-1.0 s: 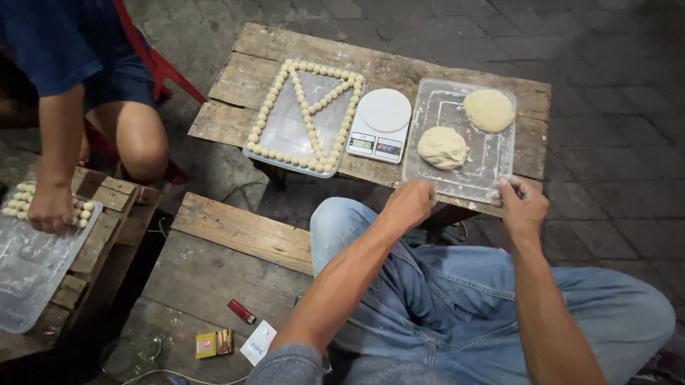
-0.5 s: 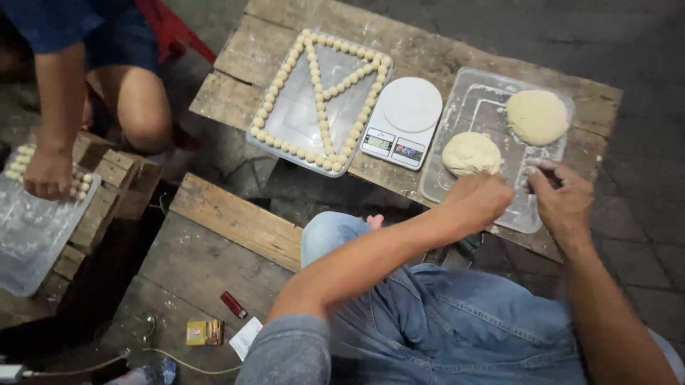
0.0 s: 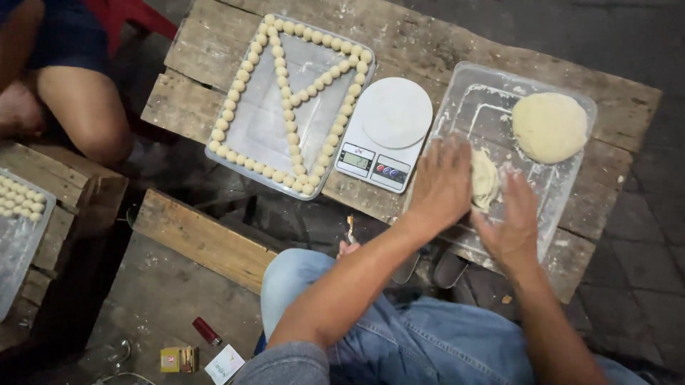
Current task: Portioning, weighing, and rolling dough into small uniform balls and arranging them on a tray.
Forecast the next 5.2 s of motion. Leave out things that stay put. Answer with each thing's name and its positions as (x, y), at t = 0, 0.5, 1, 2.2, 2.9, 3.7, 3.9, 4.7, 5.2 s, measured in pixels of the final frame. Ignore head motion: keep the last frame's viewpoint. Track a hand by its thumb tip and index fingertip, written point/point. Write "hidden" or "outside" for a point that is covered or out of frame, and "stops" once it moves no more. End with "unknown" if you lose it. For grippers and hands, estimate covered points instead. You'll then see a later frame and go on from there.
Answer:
small pinch of dough: hidden hidden hidden (502, 200) (505, 179) (501, 179) (456, 149) (403, 117) (403, 117)
left hand: (467, 179)/(465, 146) (478, 194)/(479, 161) (480, 191)/(489, 170) (467, 194)/(491, 183) (506, 200)/(493, 166) (496, 179)/(488, 169) (467, 155)/(458, 145) (393, 111)/(397, 95) (349, 79)/(346, 61)
right hand: (474, 210)/(499, 176) (482, 205)/(498, 181) (486, 201)/(495, 191) (511, 205)/(521, 197) (578, 205)/(514, 179) (509, 203)/(512, 182) (537, 196)/(570, 172) (542, 194)/(556, 176) (543, 192)/(556, 177)

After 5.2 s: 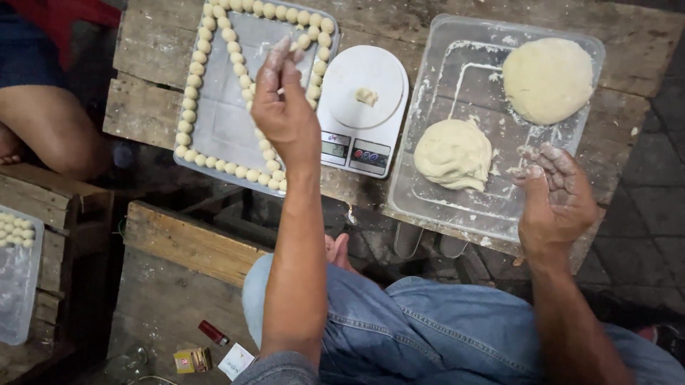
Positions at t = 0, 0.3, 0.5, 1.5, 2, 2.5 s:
small pinch of dough: (366, 96) (366, 96) (374, 95) (462, 183) hidden hidden
left hand: (291, 67)/(284, 45) (363, 91)/(337, 69) (376, 106)/(359, 88) (458, 158)/(471, 166) (442, 233)/(491, 207) (489, 209)/(512, 210)
right hand: (534, 168)/(549, 148) (526, 167)/(538, 149) (524, 170)/(535, 151) (458, 213)/(482, 158) (499, 234)/(516, 206) (542, 176)/(550, 148)

